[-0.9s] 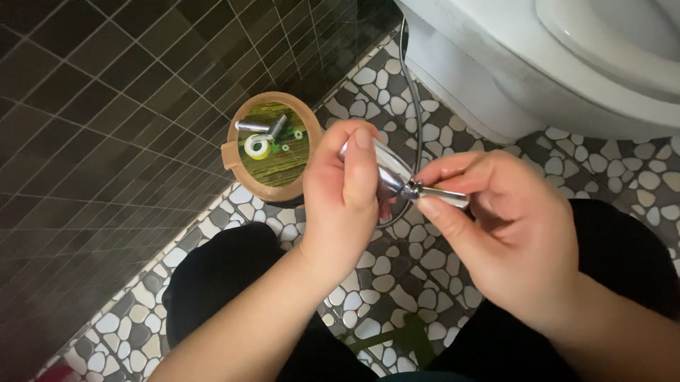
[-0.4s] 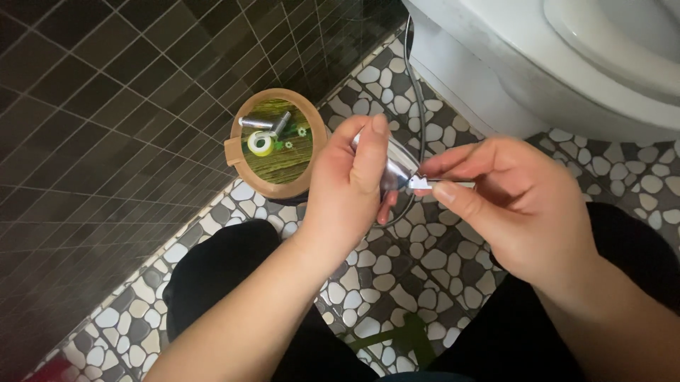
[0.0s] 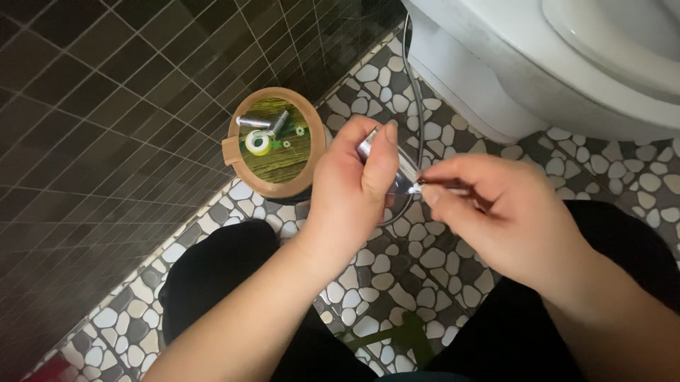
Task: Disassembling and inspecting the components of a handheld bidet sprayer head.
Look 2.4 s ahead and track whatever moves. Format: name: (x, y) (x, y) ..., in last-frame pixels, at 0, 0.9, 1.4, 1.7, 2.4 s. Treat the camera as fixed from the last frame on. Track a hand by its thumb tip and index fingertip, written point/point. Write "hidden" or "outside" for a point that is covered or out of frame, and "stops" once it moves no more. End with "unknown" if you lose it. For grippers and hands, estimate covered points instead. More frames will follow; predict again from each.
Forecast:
chrome bidet sprayer head: (394, 166) (383, 162) (375, 173) (372, 189) (367, 198)
small flat metal tool: (444, 190) (438, 184) (443, 195) (441, 224) (442, 238)
left hand: (395, 132)/(393, 146) (376, 125)/(384, 137) (346, 144)/(368, 146) (331, 162)/(367, 164) (323, 170)/(362, 177)
right hand: (433, 198)/(420, 182) (426, 192)/(414, 183) (423, 201)/(424, 179) (427, 226)/(426, 190) (431, 246)/(421, 207)

